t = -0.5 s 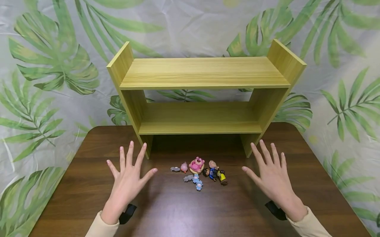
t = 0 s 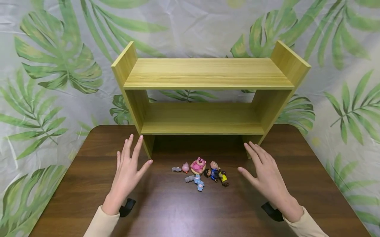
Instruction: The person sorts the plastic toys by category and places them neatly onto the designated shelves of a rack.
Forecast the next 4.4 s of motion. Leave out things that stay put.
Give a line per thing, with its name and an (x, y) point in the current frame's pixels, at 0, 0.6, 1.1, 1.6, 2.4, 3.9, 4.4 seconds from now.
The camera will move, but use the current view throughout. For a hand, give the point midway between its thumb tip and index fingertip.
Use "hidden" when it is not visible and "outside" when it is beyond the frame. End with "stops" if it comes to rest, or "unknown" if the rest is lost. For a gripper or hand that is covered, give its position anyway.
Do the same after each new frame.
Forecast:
yellow minion figurine: (223, 178) (223, 178) (223, 178) (223, 177) (226, 173) (209, 152) (201, 142)
left hand: (150, 150) (151, 141) (151, 139) stops
right hand: (242, 156) (225, 166) (222, 173) (224, 175) (227, 173) (210, 153) (202, 143)

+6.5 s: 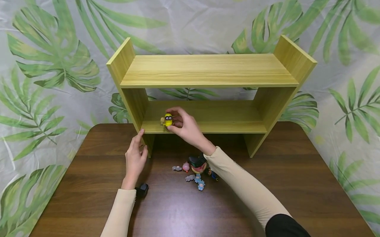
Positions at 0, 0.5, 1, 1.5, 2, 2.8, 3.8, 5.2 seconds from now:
yellow minion figurine: (168, 120) (161, 118) (157, 117) stops
right hand: (170, 119) (163, 117) (159, 116) (157, 116) (158, 116) (175, 118) (198, 131) (215, 164)

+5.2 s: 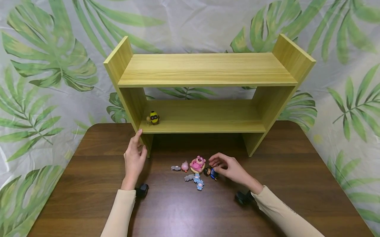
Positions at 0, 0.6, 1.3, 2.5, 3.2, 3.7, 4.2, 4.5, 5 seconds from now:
blue and black police figurine: (211, 173) (212, 176) (210, 180) (211, 182) (207, 171) (204, 163) (201, 157) (198, 152) (193, 141)
right hand: (214, 164) (215, 171) (215, 176) (211, 179) (208, 169) (206, 161) (202, 155) (202, 150) (196, 139)

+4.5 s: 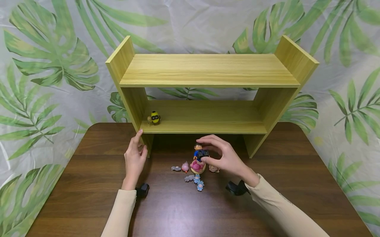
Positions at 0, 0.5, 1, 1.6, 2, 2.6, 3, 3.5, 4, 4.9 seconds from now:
blue and black police figurine: (200, 153) (194, 142) (189, 131) (184, 125) (182, 123) (179, 120) stops
right hand: (203, 150) (197, 140) (192, 129) (186, 124) (184, 120) (180, 117) (179, 116) (178, 116) (183, 116) (202, 128)

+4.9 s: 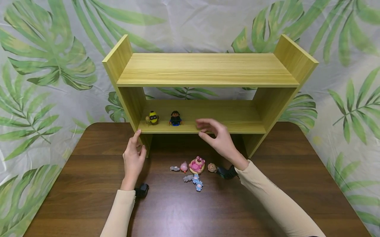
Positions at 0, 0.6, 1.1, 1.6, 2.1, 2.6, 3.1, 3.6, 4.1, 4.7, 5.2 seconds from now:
small beige doll figurine: (212, 168) (212, 168) (212, 168) (212, 168) (212, 167) (212, 168) (211, 166) (209, 163) (209, 158) (208, 151) (205, 143)
right hand: (201, 128) (207, 141) (209, 153) (211, 162) (212, 164) (212, 166) (211, 165) (210, 162) (210, 157) (209, 150) (206, 143)

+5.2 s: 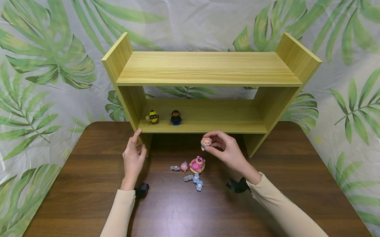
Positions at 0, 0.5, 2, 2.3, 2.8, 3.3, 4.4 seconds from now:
small beige doll figurine: (206, 143) (205, 134) (201, 119) stops
right hand: (207, 142) (207, 133) (202, 118) (202, 117) (206, 117) (213, 123) (208, 149)

